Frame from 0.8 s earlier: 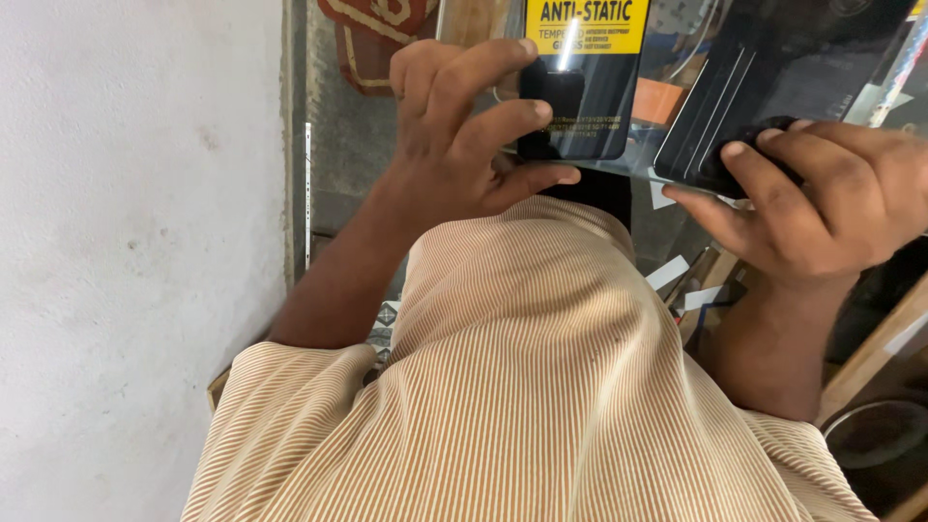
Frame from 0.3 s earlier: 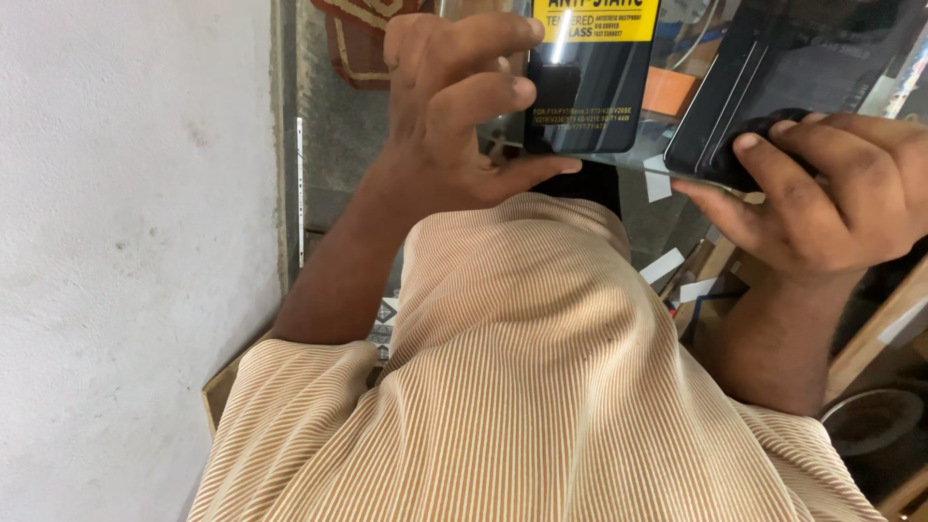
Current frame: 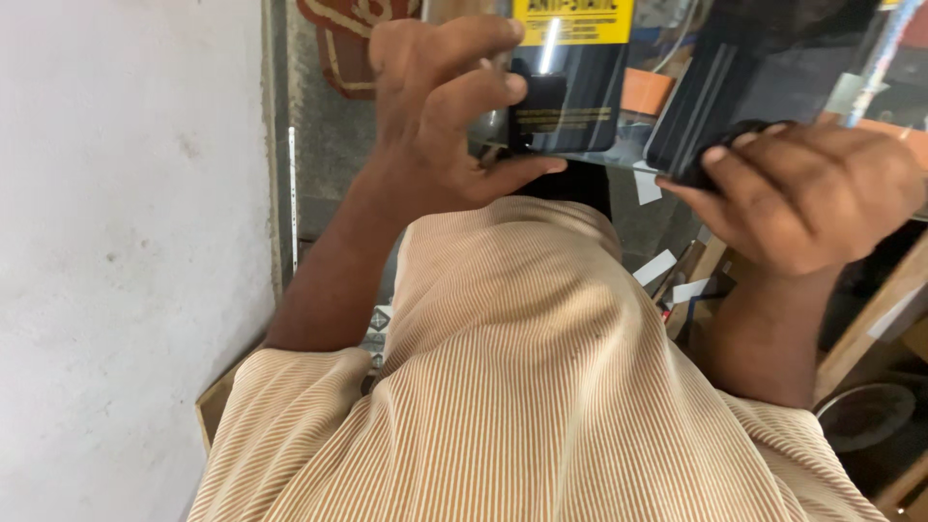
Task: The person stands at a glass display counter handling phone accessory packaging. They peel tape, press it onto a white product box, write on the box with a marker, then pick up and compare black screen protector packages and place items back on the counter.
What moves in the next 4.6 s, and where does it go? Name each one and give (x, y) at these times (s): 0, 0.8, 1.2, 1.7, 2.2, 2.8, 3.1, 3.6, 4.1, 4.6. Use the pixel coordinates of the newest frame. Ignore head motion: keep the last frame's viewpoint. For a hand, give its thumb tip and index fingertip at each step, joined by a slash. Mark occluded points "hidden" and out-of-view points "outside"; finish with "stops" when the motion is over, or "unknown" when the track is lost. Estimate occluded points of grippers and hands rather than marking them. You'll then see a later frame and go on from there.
black screen protector package: (747, 80) (625, 170) (575, 148) (624, 196) (603, 211) (628, 196) (631, 183) (644, 199) (674, 197) (652, 172)
black screen protector package: hidden (650, 200) (560, 213) (625, 235) (840, 285) (853, 233) (768, 206) (847, 248) (835, 264) (779, 233)
left hand: (552, 165)/(509, 84) (617, 226)/(663, 212) (585, 253)/(603, 227) (589, 265)/(599, 242) (577, 232)/(610, 184) (604, 216)/(618, 189) (611, 205)/(623, 177) (572, 176)/(648, 202) (583, 159)/(665, 191) (612, 207)/(613, 176)
right hand: (668, 174)/(722, 154) (634, 317)/(632, 323) (627, 383)/(662, 324) (658, 256)/(662, 242) (895, 272)/(853, 264) (855, 236)/(844, 219) (778, 208)/(778, 190) (878, 240)/(869, 217) (865, 265)/(837, 246) (846, 253)/(788, 215)

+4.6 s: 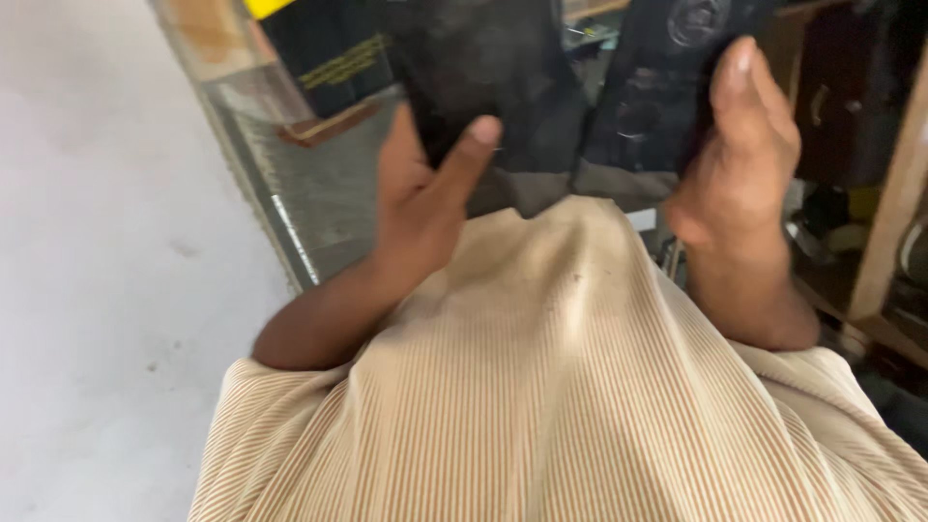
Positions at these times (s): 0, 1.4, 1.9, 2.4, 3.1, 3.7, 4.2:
black screen protector package: (486, 80) (568, 40) outside outside stops
black screen protector package: (670, 80) outside outside outside hidden hidden hidden
left hand: (486, 132)/(484, 103) (512, 151)/(491, 85) outside outside outside outside outside
right hand: (739, 67)/(674, 58) outside unknown

